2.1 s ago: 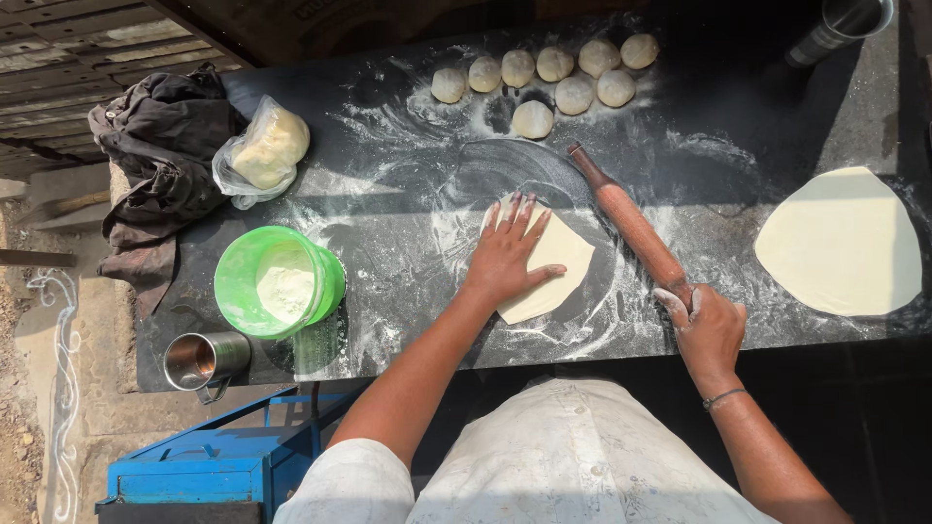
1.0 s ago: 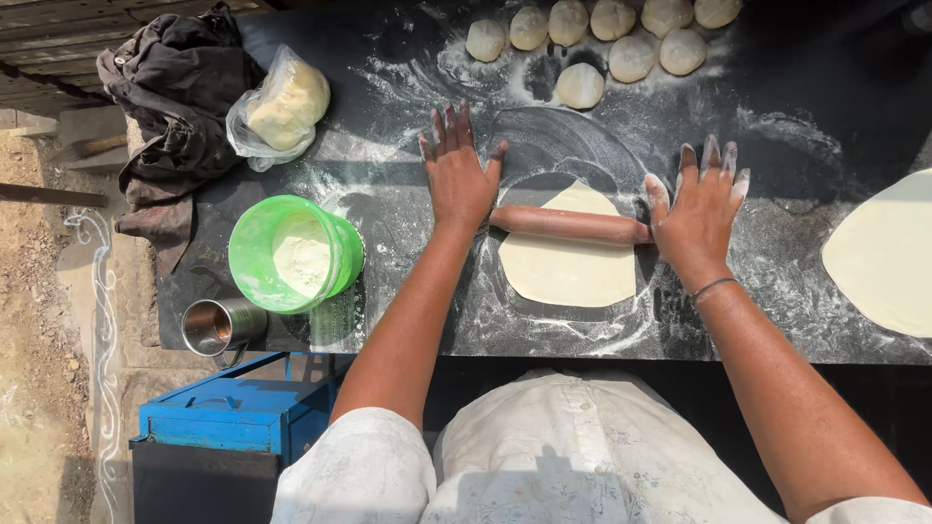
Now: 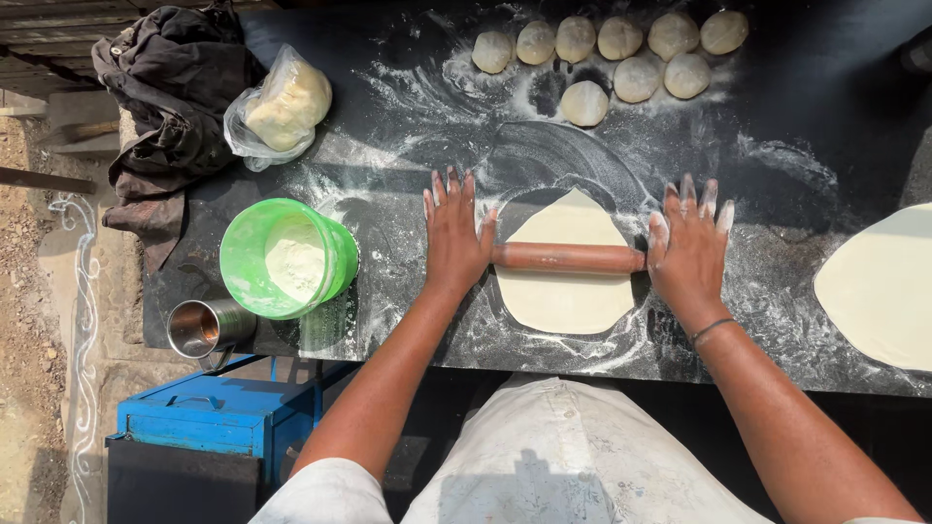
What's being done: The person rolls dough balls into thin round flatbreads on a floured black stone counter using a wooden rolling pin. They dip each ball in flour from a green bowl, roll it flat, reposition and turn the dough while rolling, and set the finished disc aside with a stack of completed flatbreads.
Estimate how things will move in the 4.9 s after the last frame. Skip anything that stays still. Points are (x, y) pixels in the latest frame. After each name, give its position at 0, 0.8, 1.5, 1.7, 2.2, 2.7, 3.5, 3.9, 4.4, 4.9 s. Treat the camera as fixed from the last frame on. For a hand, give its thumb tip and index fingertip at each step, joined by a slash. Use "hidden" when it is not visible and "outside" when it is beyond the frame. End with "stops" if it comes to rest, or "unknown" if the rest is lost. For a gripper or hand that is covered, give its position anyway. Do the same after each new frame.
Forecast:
wooden rolling pin: (568, 258) (570, 224) (699, 241) (693, 237) (691, 235) (555, 309) (579, 234) (565, 292) (702, 225) (699, 231)
flat rolled dough sheet: (565, 265) (565, 265) (571, 259) (569, 258) (555, 261) (555, 268) (555, 268) (555, 268) (564, 261) (549, 248)
left hand: (490, 211)/(461, 174) (501, 183)/(462, 148) (522, 257)/(497, 241) (521, 257)/(499, 259) (574, 305)/(555, 229) (481, 257)/(472, 217) (499, 175)/(475, 134) (497, 263)/(483, 224) (587, 207)/(565, 188) (563, 178)/(540, 164)
right hand: (651, 221)/(671, 188) (642, 179)/(665, 144) (718, 317)/(745, 321) (707, 302)/(741, 310) (708, 304)/(736, 294) (622, 339)/(645, 303) (670, 202)/(697, 174) (629, 322)/(647, 289) (729, 306)/(758, 289) (726, 305)/(754, 290)

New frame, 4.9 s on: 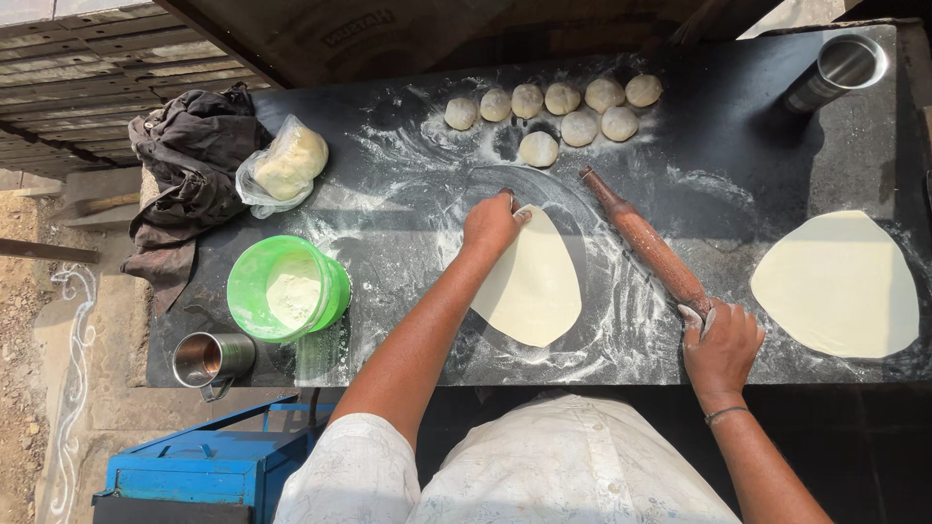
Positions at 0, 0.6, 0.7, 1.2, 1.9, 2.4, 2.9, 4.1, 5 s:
wooden rolling pin: (655, 255) (585, 294) (543, 332) (552, 243) (506, 240) (516, 249) (545, 261) (645, 252) (544, 333)
left hand: (531, 215)/(511, 205) (511, 293)/(463, 260) (473, 296)/(443, 262) (487, 186)/(443, 157) (424, 209)/(375, 191) (443, 229)/(399, 209) (477, 237)/(437, 209) (498, 257)/(479, 250) (479, 297)/(450, 260)
right hand: (688, 320)/(710, 303) (651, 350)/(657, 324) (619, 370)/(626, 336) (626, 210)/(649, 205) (552, 174)/(570, 142) (575, 192)/(583, 158) (609, 208)/(619, 177) (664, 306)/(694, 302) (615, 363)/(621, 326)

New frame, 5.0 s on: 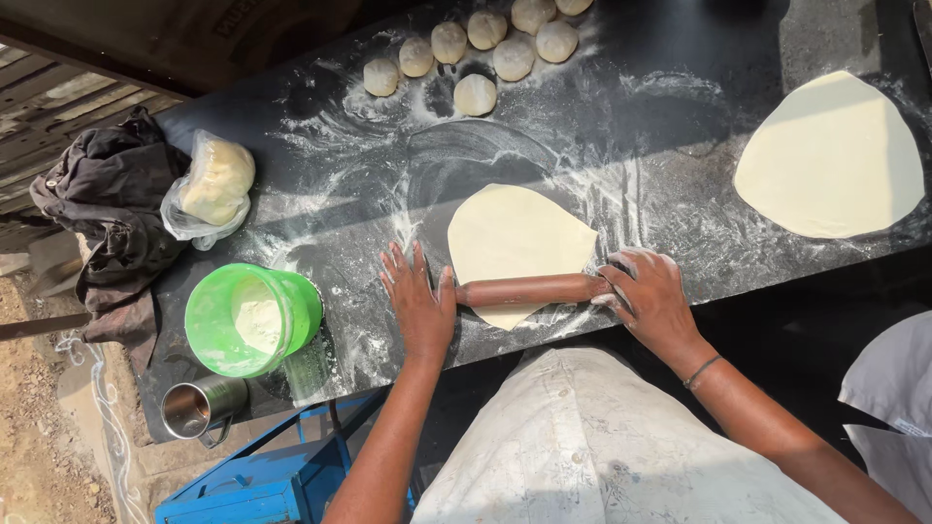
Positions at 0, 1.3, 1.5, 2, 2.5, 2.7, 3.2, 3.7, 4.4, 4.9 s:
wooden rolling pin: (532, 290) (519, 307) (510, 234) (538, 303) (614, 180) (616, 172) (607, 186) (521, 239) (493, 236) (485, 284)
flat rolled dough sheet: (518, 252) (518, 252) (518, 252) (518, 252) (515, 249) (521, 248) (470, 236) (486, 237) stops
left hand: (455, 270)/(416, 240) (444, 311)/(427, 280) (430, 220)/(401, 192) (437, 286)/(422, 261) (473, 202)/(452, 206) (476, 202)/(457, 197) (519, 259)/(469, 209) (439, 183)/(396, 155) (403, 215)/(360, 199) (395, 292)/(370, 269)
right hand: (612, 301)/(609, 262) (590, 303)/(591, 266) (574, 194)/(583, 167) (608, 330)/(612, 297) (649, 245)/(670, 232) (645, 236)/(674, 229) (644, 248)/(664, 234) (596, 207)/(613, 176) (547, 188)/(550, 145) (532, 237)/(530, 200)

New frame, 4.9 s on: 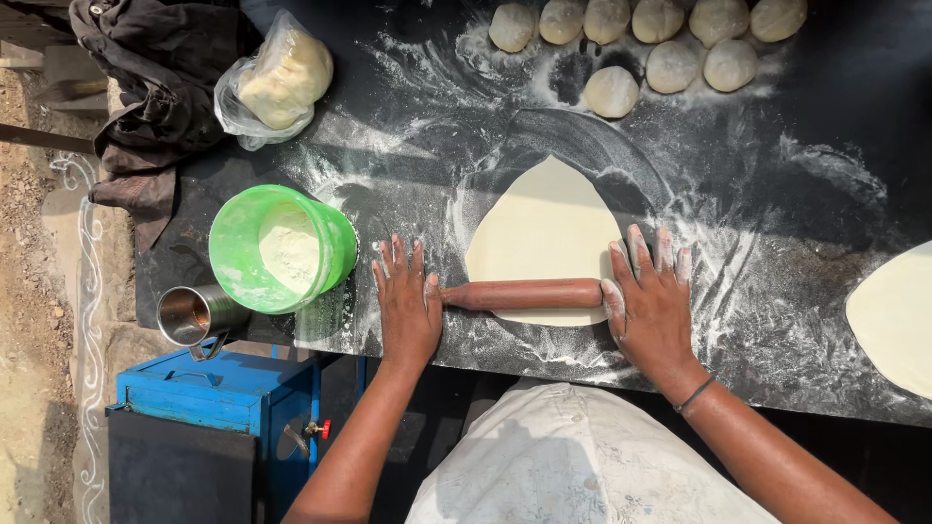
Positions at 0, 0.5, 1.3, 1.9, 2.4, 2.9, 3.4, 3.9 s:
wooden rolling pin: (532, 294) (577, 287) (706, 238) (715, 238) (724, 242) (547, 334) (550, 304) (556, 282)
flat rolled dough sheet: (545, 247) (545, 247) (555, 237) (550, 229) (520, 238) (547, 273) stops
left hand: (433, 264)/(414, 230) (493, 287)/(474, 254) (493, 235)/(469, 234) (484, 234)/(471, 218) (599, 285)/(569, 198) (454, 287)/(434, 250) (464, 269)/(433, 234) (481, 258)/(453, 222)
right hand: (603, 268)/(615, 227) (640, 288)/(650, 242) (722, 314)/(739, 316) (721, 310)/(743, 317) (733, 319)/(750, 319) (616, 338)/(630, 292) (630, 275)/(640, 235) (623, 267)/(641, 227)

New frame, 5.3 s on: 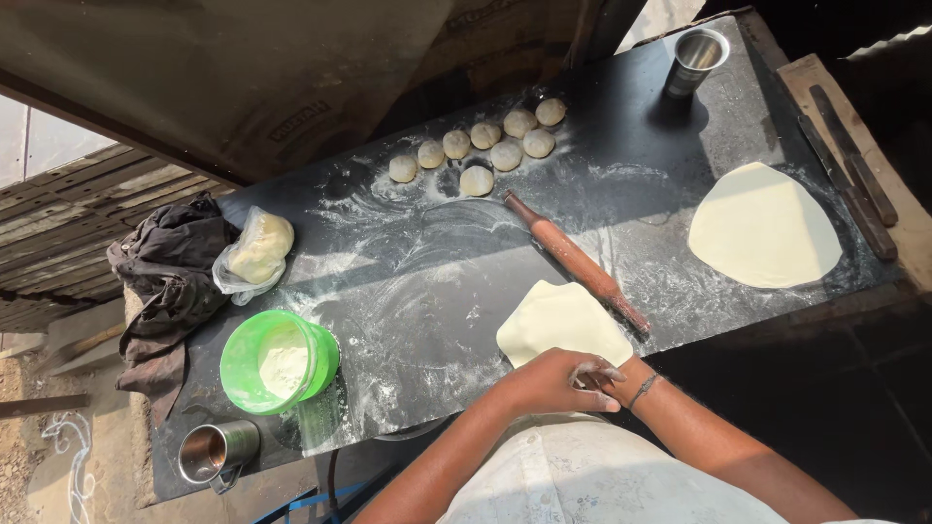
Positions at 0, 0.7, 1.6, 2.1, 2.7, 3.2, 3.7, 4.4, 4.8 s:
wooden rolling pin: (577, 263) (540, 286) hidden hidden (427, 325) (410, 325) (407, 326) (407, 329) (388, 354)
flat rolled dough sheet: (562, 329) (930, 324) (760, 228) stops
round dough ball: (476, 182) (476, 182) (476, 182) (476, 182) (476, 182) (476, 182) (481, 212) (466, 258) (455, 290)
left hand: (610, 403)/(616, 374) (551, 310)/(547, 270) unknown
right hand: (540, 343)/(539, 331) (864, 272)/(905, 260) (711, 299)/(737, 296) unknown

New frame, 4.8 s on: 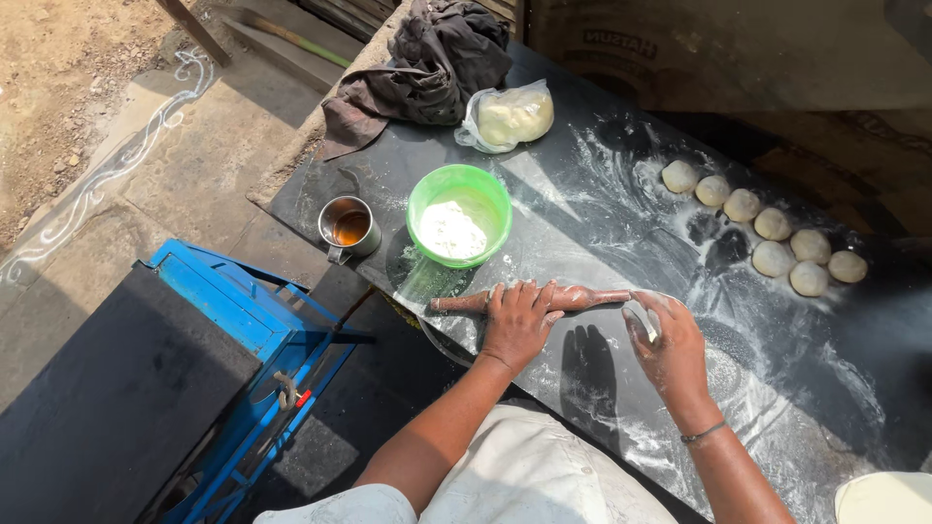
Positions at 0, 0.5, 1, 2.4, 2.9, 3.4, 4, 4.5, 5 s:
round dough ball: (641, 320) (443, 229) (466, 215) (660, 353) (656, 361) (666, 373) (679, 388) (663, 389) hidden
left hand: (555, 316)/(549, 281) (566, 319)/(558, 293) (560, 318)/(552, 287) (547, 314)/(536, 277) (547, 313)/(534, 277) stops
right hand: (624, 320)/(633, 297) (454, 240)/(443, 234) (470, 227)/(463, 220) (648, 367)/(660, 340) (648, 371)/(657, 346) (644, 387)/(655, 354) (660, 412)/(687, 377) (630, 390)/(660, 358) (660, 374)/(676, 351)

